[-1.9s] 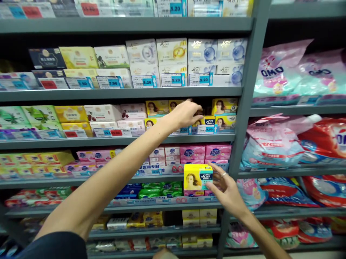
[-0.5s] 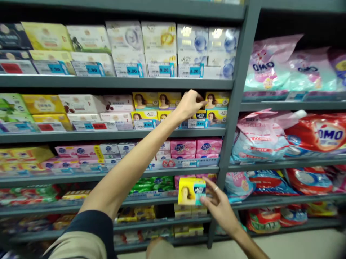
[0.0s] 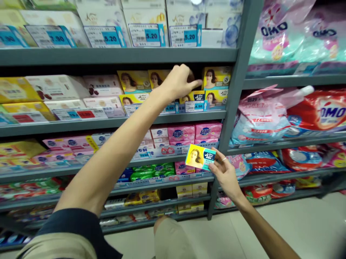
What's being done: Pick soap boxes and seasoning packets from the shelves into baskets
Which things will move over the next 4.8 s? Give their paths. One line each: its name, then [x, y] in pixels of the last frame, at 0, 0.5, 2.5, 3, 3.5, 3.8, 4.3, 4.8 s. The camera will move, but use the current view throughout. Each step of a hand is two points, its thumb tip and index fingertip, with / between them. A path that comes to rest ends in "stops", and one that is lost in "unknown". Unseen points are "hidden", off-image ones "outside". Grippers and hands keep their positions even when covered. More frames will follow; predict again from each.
yellow and teal soap box: [201, 158] [200, 160] [191, 170] [193, 171] [195, 173] [196, 174] [198, 175] [203, 192]
left hand: [202, 86]/[198, 87] [193, 93]/[198, 93] [190, 95]/[196, 93] [189, 100]/[201, 94] [188, 94]/[200, 87] [192, 88]/[199, 85] [191, 93]/[198, 91] [185, 101]/[190, 96]
right hand: [210, 165]/[213, 149] [209, 167]/[213, 150] [205, 176]/[207, 160] unknown

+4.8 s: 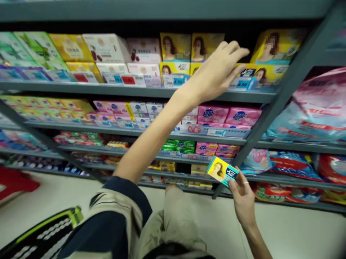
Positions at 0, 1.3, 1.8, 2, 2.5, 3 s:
yellow and teal soap box: [223, 172] outside [157, 218] [161, 183] [174, 64] [174, 49]
left hand: [241, 67]/[243, 63] outside unknown
right hand: [231, 181]/[238, 169] outside unknown

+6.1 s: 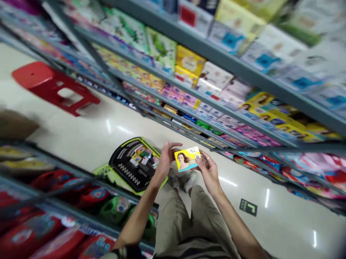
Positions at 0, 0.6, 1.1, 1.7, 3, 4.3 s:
yellow soap box with light blue stripe: [188, 159] [304, 133] [300, 115] [315, 139] [270, 157] [257, 158]
yellow soap box with woman's portrait: outside outside outside outside [335, 129] [322, 125]
left hand: [172, 145]/[182, 148] [279, 135]/[275, 124] [294, 115]/[286, 108] [277, 146]/[285, 132] [244, 162]/[238, 153] [234, 167]/[230, 158]
right hand: [197, 159]/[197, 151] [293, 142]/[297, 135] [301, 121]/[308, 114] [289, 149]/[300, 142] [312, 132]/outside [311, 126]/[342, 126]

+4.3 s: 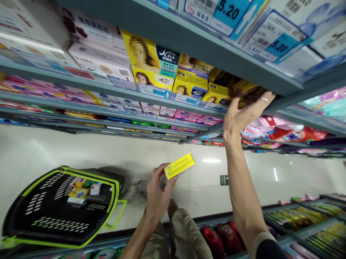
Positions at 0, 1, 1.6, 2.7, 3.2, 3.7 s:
yellow soap box with light blue stripe: [180, 165] [173, 166] [264, 96] [267, 94] [271, 96] [269, 96]
yellow soap box with woman's portrait: [248, 91] [242, 84] hidden hidden hidden hidden
left hand: [174, 176]/[167, 166] [168, 177]/[162, 165] [232, 108]/[227, 88] [251, 89]/[236, 77] [257, 87]/[246, 86] [224, 102]/[224, 92]
right hand: [239, 96]/[265, 87] [231, 102]/[256, 87] [234, 164]/[236, 152] [245, 111]/[261, 92] [236, 112]/[246, 98] [233, 112]/[241, 97]

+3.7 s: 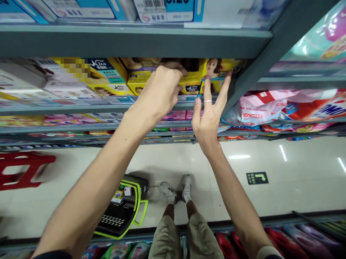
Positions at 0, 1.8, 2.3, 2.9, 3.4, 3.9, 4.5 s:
yellow soap box with light blue stripe: [221, 68] hidden hidden hidden [210, 82] stops
pale pink soap box with cherries: [128, 191] [128, 191] [129, 190] [82, 226] hidden hidden hidden
right hand: [200, 100]/[206, 79] [182, 216]/[190, 207] [170, 203]/[169, 189] [107, 227]/[118, 214] unknown

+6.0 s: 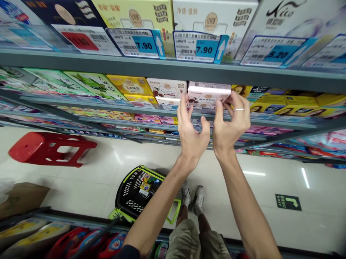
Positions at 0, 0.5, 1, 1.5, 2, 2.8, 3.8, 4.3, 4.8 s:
yellow and purple soap box: hidden hidden hidden hidden hidden hidden [163, 181] [161, 187] [158, 193]
left hand: [204, 116]/[186, 90] [205, 120]/[202, 96] [207, 119]/[202, 96] [205, 138]/[202, 119] [184, 190]/[186, 182] [183, 116]/[182, 109] unknown
right hand: [223, 105]/[228, 89] [219, 104]/[231, 86] [217, 101]/[224, 86] [219, 128]/[222, 120] [202, 110]/[203, 109] [201, 111]/[203, 106] unknown

